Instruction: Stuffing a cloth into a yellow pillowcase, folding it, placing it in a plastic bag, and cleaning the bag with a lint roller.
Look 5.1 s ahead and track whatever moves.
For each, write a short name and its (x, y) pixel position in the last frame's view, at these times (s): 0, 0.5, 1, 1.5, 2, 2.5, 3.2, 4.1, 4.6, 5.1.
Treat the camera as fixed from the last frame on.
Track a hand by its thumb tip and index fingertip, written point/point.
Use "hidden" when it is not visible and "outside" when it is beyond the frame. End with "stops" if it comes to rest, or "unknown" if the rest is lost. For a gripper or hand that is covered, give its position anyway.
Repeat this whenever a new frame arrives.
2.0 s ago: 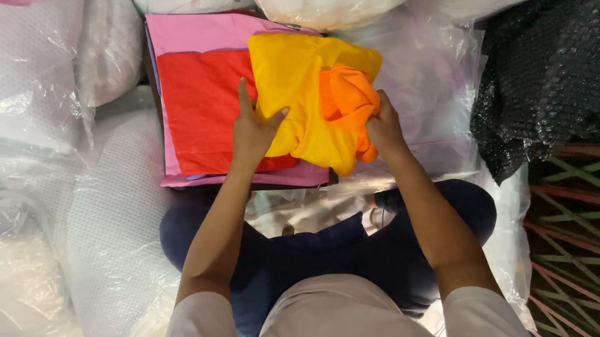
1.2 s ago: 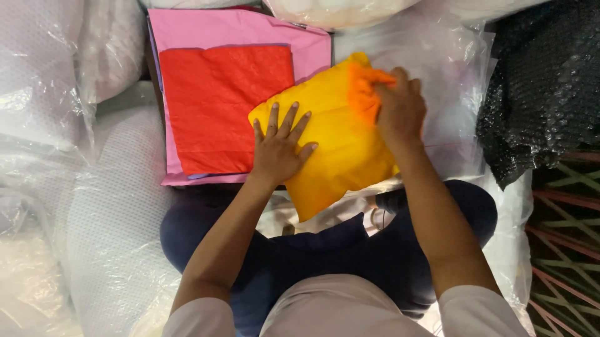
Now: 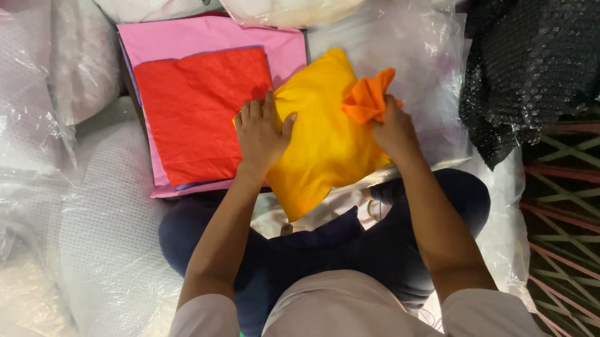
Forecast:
yellow pillow: (314, 133) (306, 125) (298, 133) (277, 91) (280, 99) (279, 96) (291, 105) (290, 103) (287, 109) (279, 115)
orange cloth: (369, 97) (385, 54) (354, 85) (309, 105) (323, 120) (321, 117) (333, 59) (566, 79) (547, 12) (514, 32)
left hand: (294, 117)/(270, 94) (253, 109)/(246, 124) (276, 106)/(270, 96) (266, 120)/(218, 84) (287, 126)/(275, 95) (294, 133)/(292, 102) (300, 142)/(297, 113) (248, 113)/(229, 89) (249, 105)/(223, 92) (247, 108)/(243, 91)
right hand: (370, 120)/(378, 103) (406, 59)/(420, 35) (376, 106)/(368, 93) (321, 141)/(306, 132) (320, 147)/(317, 139) (325, 160)/(305, 132) (350, 84)/(342, 62) (532, 61)/(592, 29) outside (558, 1)/outside

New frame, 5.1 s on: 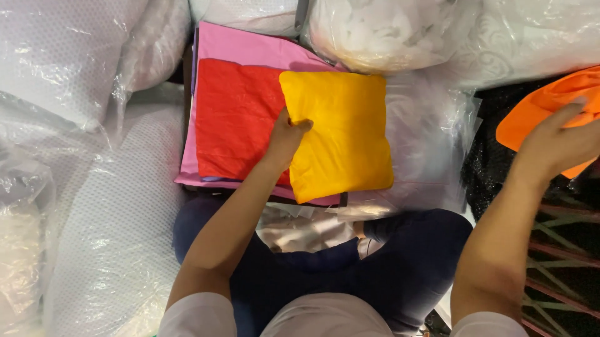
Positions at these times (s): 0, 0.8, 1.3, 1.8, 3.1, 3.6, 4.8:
yellow pillow: (337, 134) (327, 144) (310, 130) (319, 133) (353, 152) (353, 152) (343, 154)
orange cloth: (553, 114) (595, 121) stops
clear plastic bag: hidden hidden (412, 155) (419, 143) (405, 120) (398, 120) (217, 71)
left hand: (312, 121)/(306, 106) (283, 127)/(276, 97) (261, 105)/(252, 88) (281, 118)/(278, 95) (369, 148)/(363, 139) (354, 136)/(355, 134) (179, 97)/(181, 99)
right hand: (568, 105)/outside (374, 149)/(387, 130) (392, 180)/(395, 164) (423, 146)/(423, 137) (367, 146)/(373, 146) (375, 133)/(373, 133) (377, 136)/(388, 127)

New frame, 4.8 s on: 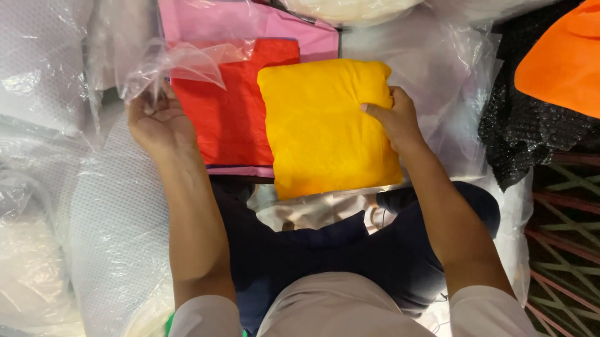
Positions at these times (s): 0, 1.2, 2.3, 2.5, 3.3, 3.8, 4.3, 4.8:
yellow pillow: (330, 127) (323, 119) (342, 117) (341, 119) (343, 126) (338, 103) (347, 97) (387, 95)
clear plastic bag: (173, 56) (230, 59) (249, 64) (251, 67) (271, 74) (260, 74) (262, 74) (232, 70)
left hand: (138, 91)/(141, 93) (213, 120)/(243, 117) (252, 107)/(279, 89) (254, 106)/(283, 91) (288, 111)/(312, 103) (291, 111)/(307, 99) (296, 117)/(302, 110) (218, 98)/(205, 99)
right hand: (362, 103)/(380, 89) (401, 110)/(393, 116) (347, 103)/(359, 92) (328, 128)/(345, 94) (307, 149)/(325, 111) (340, 119)/(330, 104) (358, 91)/(369, 82) (405, 91)/(433, 57)

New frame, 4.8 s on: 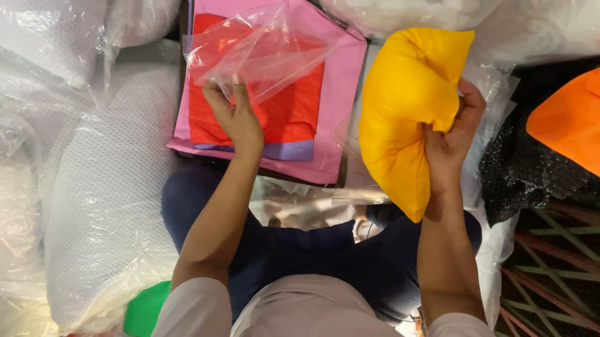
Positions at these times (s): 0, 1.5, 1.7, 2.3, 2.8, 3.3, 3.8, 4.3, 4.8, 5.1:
yellow pillow: (408, 110) (336, 168) (346, 153) (341, 121) (352, 125) (362, 120) (348, 115) (355, 113) (368, 113) (342, 104)
clear plastic bag: (258, 54) (274, 68) (284, 56) (328, 67) (334, 68) (356, 74) (345, 74) (351, 95) (367, 104) (350, 99)
left hand: (237, 79)/(224, 77) (301, 94)/(296, 93) (304, 100)/(305, 96) (344, 150)/(338, 118) (325, 128)/(324, 97) (345, 141)/(355, 121) (331, 128)/(351, 121) (342, 154)/(371, 156) (327, 157)/(376, 148) (312, 147)/(364, 135)
right hand: (427, 110)/(461, 82) (335, 152)/(327, 136) (350, 130)/(340, 113) (360, 120)/(362, 103) (365, 112)/(389, 81) (379, 103)/(399, 78) (341, 104)/(369, 66) (342, 91)/(377, 61) (356, 92)/(370, 63) (328, 124)/(346, 80)

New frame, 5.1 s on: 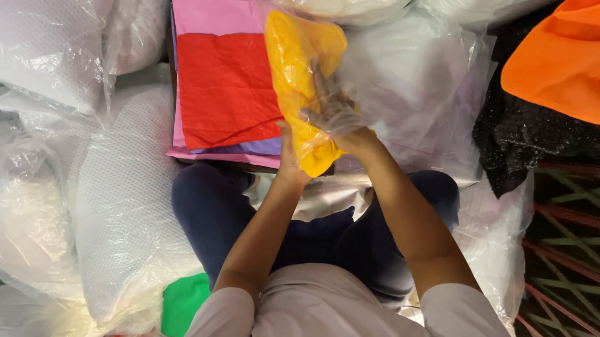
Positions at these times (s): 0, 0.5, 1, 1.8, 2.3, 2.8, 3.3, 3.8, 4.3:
yellow pillow: (305, 89) (312, 99) (330, 82) (315, 86) (314, 101) (304, 102) (306, 106) (290, 101) (275, 91)
clear plastic bag: (311, 82) (312, 94) (328, 75) (317, 86) (318, 106) (308, 108) (307, 113) (292, 107) (276, 95)
left hand: (278, 132)/(330, 115) (309, 141)/(333, 128) (315, 139)/(300, 120) (263, 122)/(278, 102) (273, 122)/(307, 111) (256, 117)/(286, 82) (267, 124)/(283, 80) (277, 138)/(275, 92) (266, 122)/(283, 83)
right hand: (298, 110)/(308, 67) (325, 84)/(314, 54) (348, 76)/(327, 49) (317, 93)/(324, 54) (297, 106)/(325, 69) (289, 122)/(313, 76) (276, 131)/(281, 83) (274, 143)/(275, 97) (280, 161)/(272, 119)

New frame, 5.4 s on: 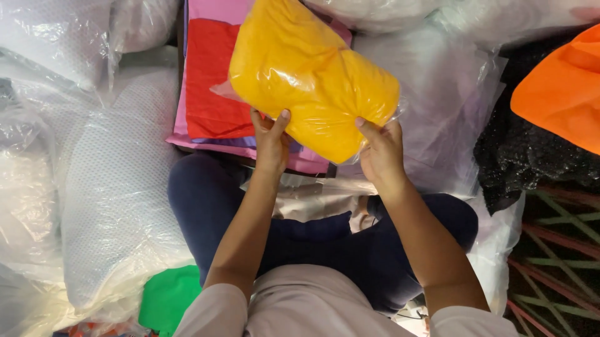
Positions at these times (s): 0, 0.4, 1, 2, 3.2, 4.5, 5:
yellow pillow: (309, 80) (327, 74) (311, 98) (294, 118) (315, 137) (319, 126) (323, 133)
clear plastic bag: (311, 82) (328, 80) (309, 103) (297, 119) (317, 138) (322, 129) (325, 136)
left hand: (283, 109)/(261, 94) (245, 101)/(253, 88) (279, 101)/(270, 89) (230, 91)/(269, 72) (275, 107)/(304, 89) (281, 96)/(303, 58) (283, 116)/(297, 116)
right hand: (354, 116)/(367, 94) (334, 139)/(335, 125) (318, 130)/(318, 103) (307, 121)/(298, 94) (313, 116)/(306, 80) (317, 117)/(306, 85) (317, 109)/(306, 83)

